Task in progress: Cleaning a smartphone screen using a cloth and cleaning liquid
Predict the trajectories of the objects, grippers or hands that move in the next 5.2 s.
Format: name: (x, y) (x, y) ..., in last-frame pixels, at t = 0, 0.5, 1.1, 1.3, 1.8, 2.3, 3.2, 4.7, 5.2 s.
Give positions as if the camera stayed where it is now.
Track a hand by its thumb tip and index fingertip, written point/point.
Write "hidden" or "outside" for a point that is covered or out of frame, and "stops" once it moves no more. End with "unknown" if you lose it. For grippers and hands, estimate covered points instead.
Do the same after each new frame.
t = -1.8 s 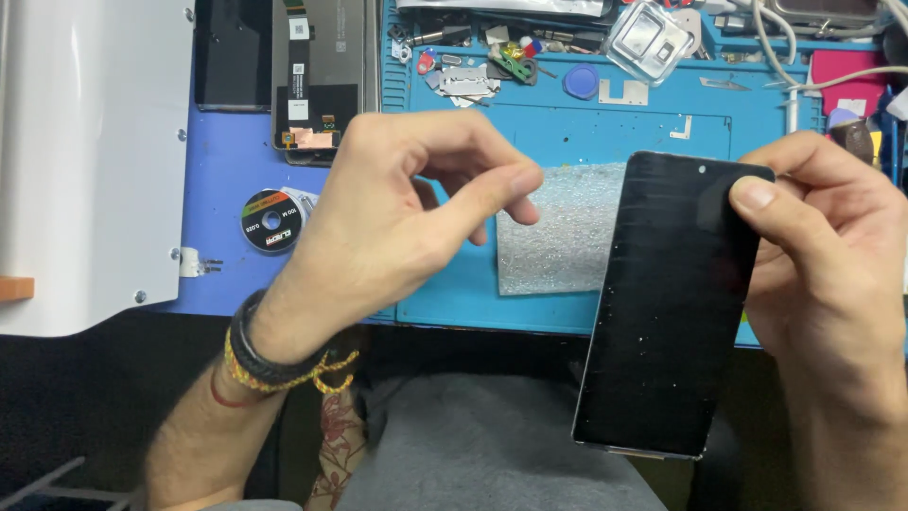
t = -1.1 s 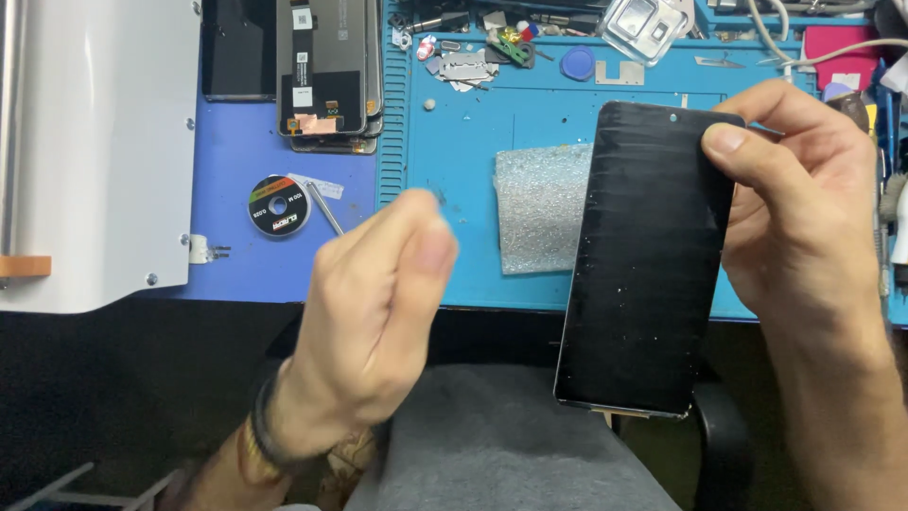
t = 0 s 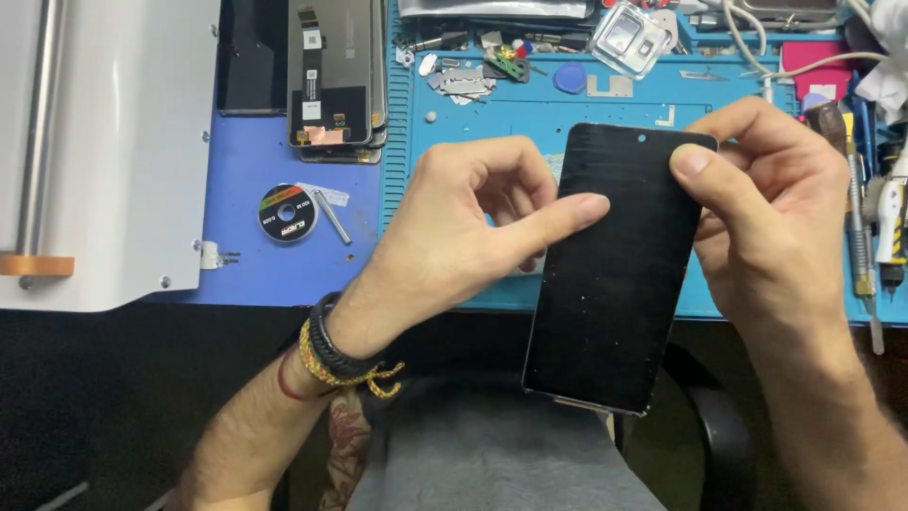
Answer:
black smartphone screen panel: (619, 267) (655, 241) (664, 217) (635, 235) (599, 207) (647, 221) (663, 170) (668, 149) (763, 153)
left hand: (600, 210)/(542, 228) (507, 166)/(544, 157) (530, 194)/(548, 240) (553, 206)/(565, 226) (565, 222)/(540, 251) (491, 186)/(493, 108) (534, 232)/(535, 278) (633, 297)/(636, 269) (498, 225)/(465, 183)
right hand: (681, 152)/(686, 161) (732, 123)/(739, 127) (733, 110)/(742, 106) (704, 120)/(718, 125) (688, 122)/(698, 132) (733, 106)/(740, 99) (755, 56)/(747, 87) (735, 55)/(761, 120) (860, 111)/(901, 68)

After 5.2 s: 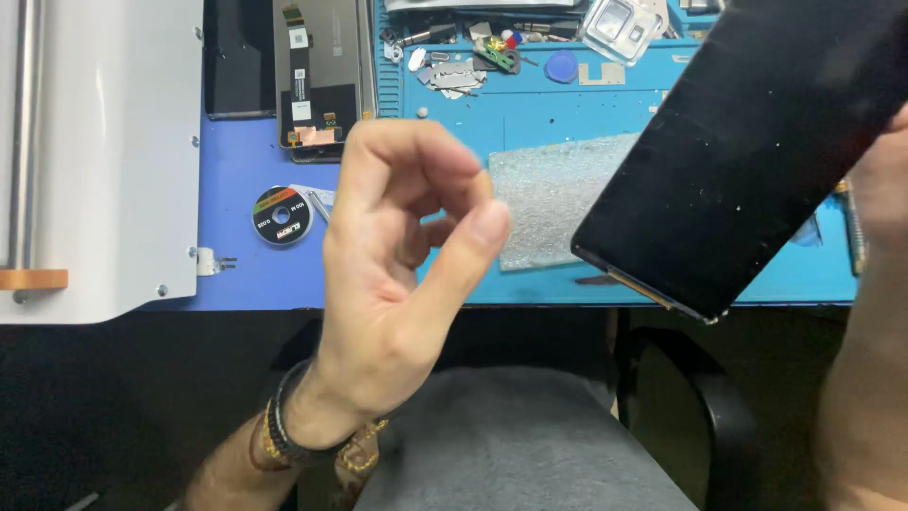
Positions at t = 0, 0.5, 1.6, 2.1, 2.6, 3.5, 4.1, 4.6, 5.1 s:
black smartphone screen panel: (759, 135) (694, 265) (588, 348) (591, 340) (597, 336) (596, 340) (611, 335) (792, 273) (730, 287)
left hand: (497, 215)/(462, 174) (530, 232)/(614, 255) (600, 150)/(580, 203) (611, 165)/(593, 191) (623, 165)/(606, 181) (622, 144)/(591, 207) (642, 202)/(634, 172) (608, 385)/(693, 111) (629, 282)/(677, 243)
right hand: (854, 88)/(895, 43) (868, 299)/(784, 241) (648, 454)/(624, 445) (644, 475)/(630, 438) (662, 463)/(637, 430) (660, 469)/(637, 437) (691, 481)/(659, 419) (830, 325)/(853, 362) (888, 289)/(837, 268)

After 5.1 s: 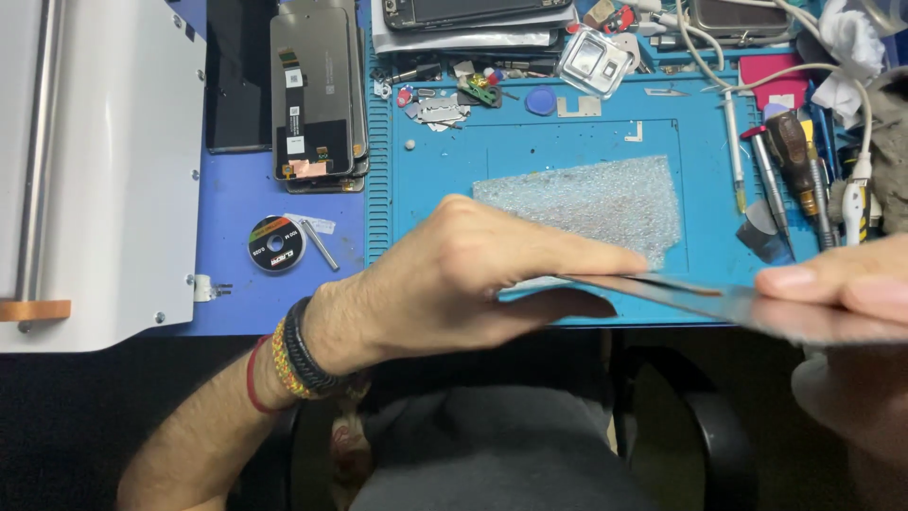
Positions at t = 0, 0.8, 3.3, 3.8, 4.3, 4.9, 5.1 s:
black smartphone screen panel: (695, 302) (583, 304) (679, 266) (722, 234) (755, 209) (690, 211) (600, 244)
silvery foam padding sheet: (582, 210) (582, 210) (582, 210) (582, 210) (571, 244) (585, 250) (585, 250)
left hand: (595, 298)/(634, 262) (574, 261)/(577, 212) (623, 306)/(637, 287) (581, 287)/(539, 173) (523, 305)/(523, 172) (537, 317)/(481, 172) (484, 249)/(436, 157)
right hand: (845, 303)/(800, 283) (690, 210)/(684, 217) (704, 336)/(710, 270) unknown

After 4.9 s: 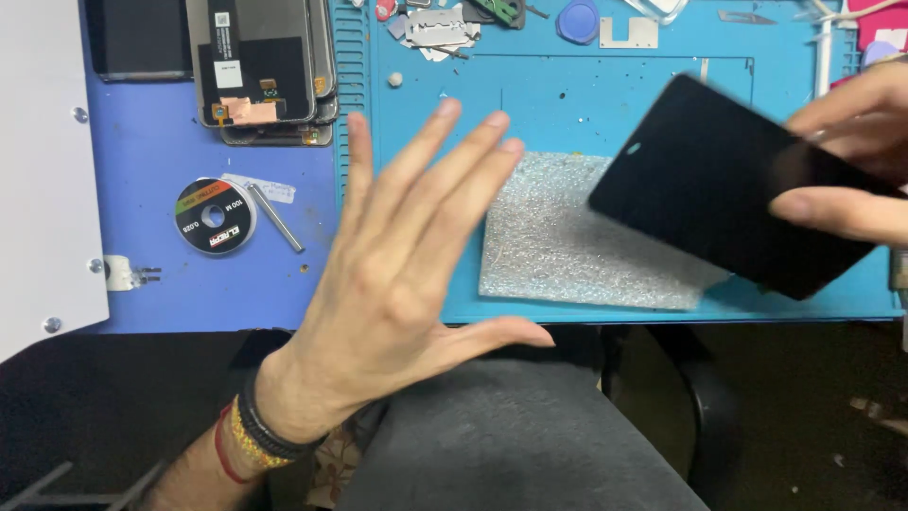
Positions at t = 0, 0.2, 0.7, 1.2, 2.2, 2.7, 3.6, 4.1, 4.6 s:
black smartphone screen panel: (745, 189) (634, 228) (618, 233) (620, 234) (615, 232) (622, 229) (603, 228) stops
left hand: (569, 345)/(507, 149) (509, 264)/(445, 130) (580, 318)/(631, 170) (583, 313)/(599, 165) (562, 287)/(585, 179) (562, 259)/(584, 174) (509, 201)/(507, 155) (511, 160)/(487, 166) (498, 130)/(474, 123)
right hand: (778, 210)/(775, 138) (656, 230)/(636, 195) (651, 227)/(617, 185) (643, 244)/(620, 177) (658, 298)/(658, 245) (655, 283)/(656, 245) (612, 259)/(607, 221) (608, 240)/(558, 214) (612, 249)/(556, 212)

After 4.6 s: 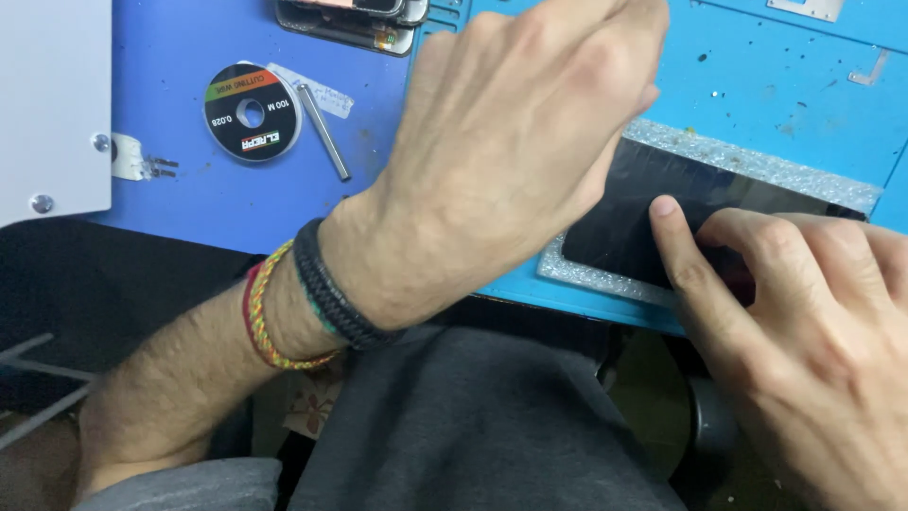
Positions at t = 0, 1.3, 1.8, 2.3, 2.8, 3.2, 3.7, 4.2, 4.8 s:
left hand: (630, 77)/(612, 59) (556, 297)/(572, 271) (710, 351)/(716, 326) (813, 425)/(822, 405) outside outside (582, 485)/(604, 463) outside outside
right hand: (717, 256)/(661, 197) (764, 259)/(737, 207) (797, 262)/(802, 217) outside outside outside unknown

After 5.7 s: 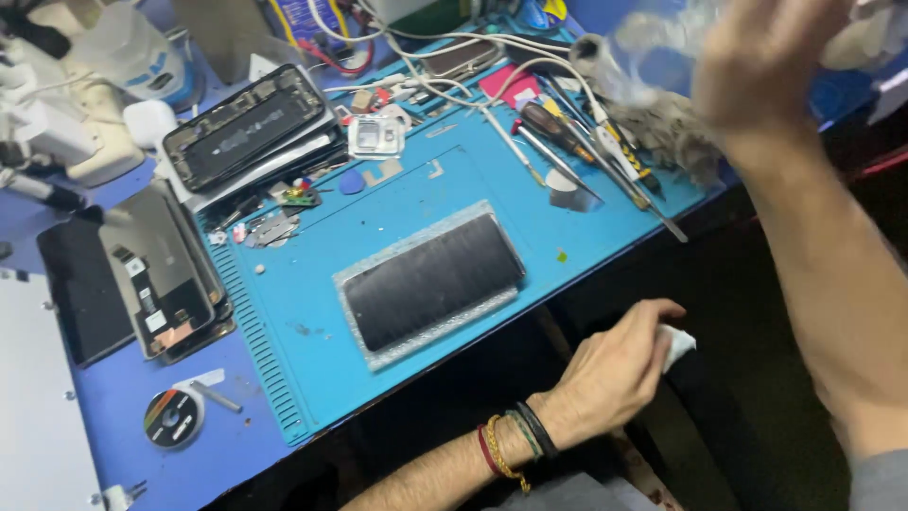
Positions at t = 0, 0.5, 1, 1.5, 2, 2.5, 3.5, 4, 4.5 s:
small white cloth: (678, 345) (576, 348) (496, 366) (476, 395) (497, 384) (601, 258) (421, 265) stops
clear spray bottle: (620, 113) (548, 19) hidden hidden hidden hidden hidden hidden hidden
left hand: (666, 338)/(676, 314) (585, 357)/(603, 330) (525, 373)/(521, 344) (519, 382)/(530, 371) (478, 399)/(507, 390) (415, 297)/(406, 279) (456, 319)/(387, 250) (448, 298)/(443, 295) (446, 295)/(447, 289)

